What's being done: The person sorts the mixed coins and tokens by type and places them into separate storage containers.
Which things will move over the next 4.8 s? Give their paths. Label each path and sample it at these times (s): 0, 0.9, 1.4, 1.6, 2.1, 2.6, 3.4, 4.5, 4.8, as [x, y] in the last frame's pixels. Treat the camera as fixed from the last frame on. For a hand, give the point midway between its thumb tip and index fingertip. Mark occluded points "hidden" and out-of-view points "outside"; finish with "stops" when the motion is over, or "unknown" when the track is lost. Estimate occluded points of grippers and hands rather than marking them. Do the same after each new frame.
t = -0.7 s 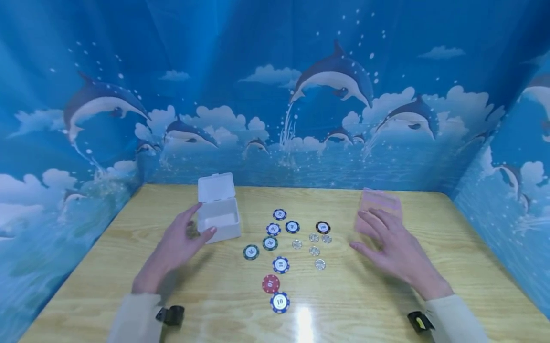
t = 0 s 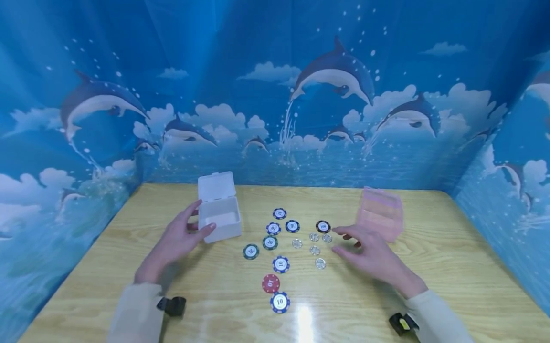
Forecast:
right hand: [334, 241] [327, 239] [323, 236] [325, 240] [326, 243] [327, 242] [323, 241] [323, 244] [324, 246]

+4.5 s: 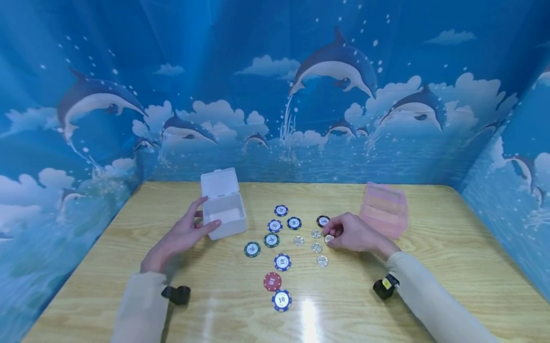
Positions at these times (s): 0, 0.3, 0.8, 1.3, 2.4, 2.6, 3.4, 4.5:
silver coin: [329, 238] [327, 238] [327, 238] [327, 236] [314, 225] [310, 222] [300, 220] [278, 217]
right hand: [325, 242] [326, 243] [328, 242] [328, 240] [314, 225] [311, 223] [301, 220] [280, 217]

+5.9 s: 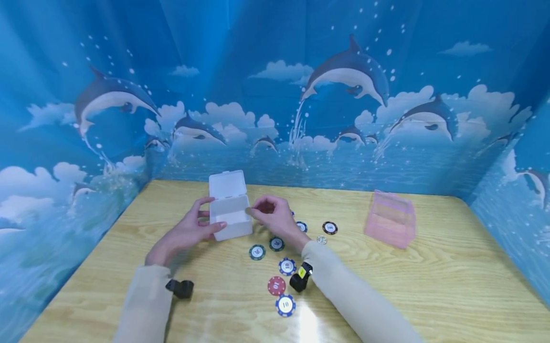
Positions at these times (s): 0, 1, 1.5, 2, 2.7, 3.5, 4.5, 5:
right hand: [248, 210] [247, 211] [256, 209] [271, 212] [293, 220] [303, 237] [303, 250] [305, 251]

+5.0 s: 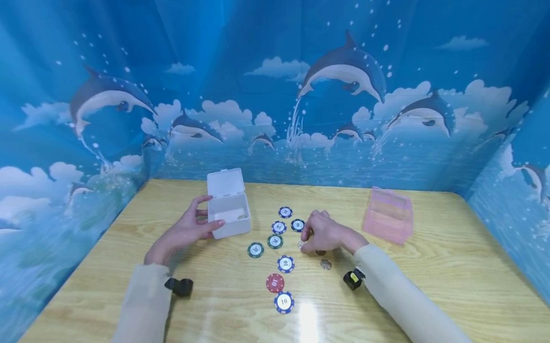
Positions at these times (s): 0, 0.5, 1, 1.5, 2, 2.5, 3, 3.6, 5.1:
silver coin: [302, 245] [301, 244] [302, 242] [303, 240] [301, 235] [299, 227] [295, 224] [284, 215] [253, 209]
right hand: [304, 249] [303, 248] [301, 247] [302, 244] [301, 237] [299, 228] [294, 224] [285, 215] [253, 207]

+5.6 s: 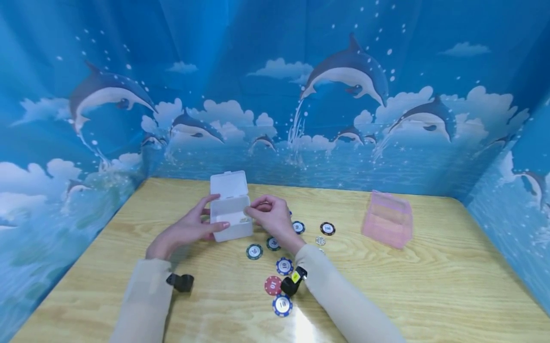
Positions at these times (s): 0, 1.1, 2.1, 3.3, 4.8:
right hand: [246, 208] [246, 208] [247, 210] [272, 215] [315, 231]

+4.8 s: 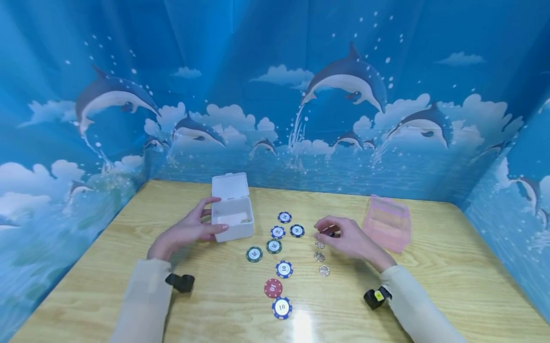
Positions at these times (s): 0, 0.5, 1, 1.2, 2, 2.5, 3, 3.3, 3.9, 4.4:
silver coin: [320, 244] [320, 244] [320, 244] [320, 243] [320, 242] [321, 238] [317, 225] [315, 220] [298, 216] [287, 213]
right hand: [315, 233] [319, 235] [319, 246] [318, 246] [320, 246] [320, 238] [316, 225] [314, 220] [298, 217] [287, 214]

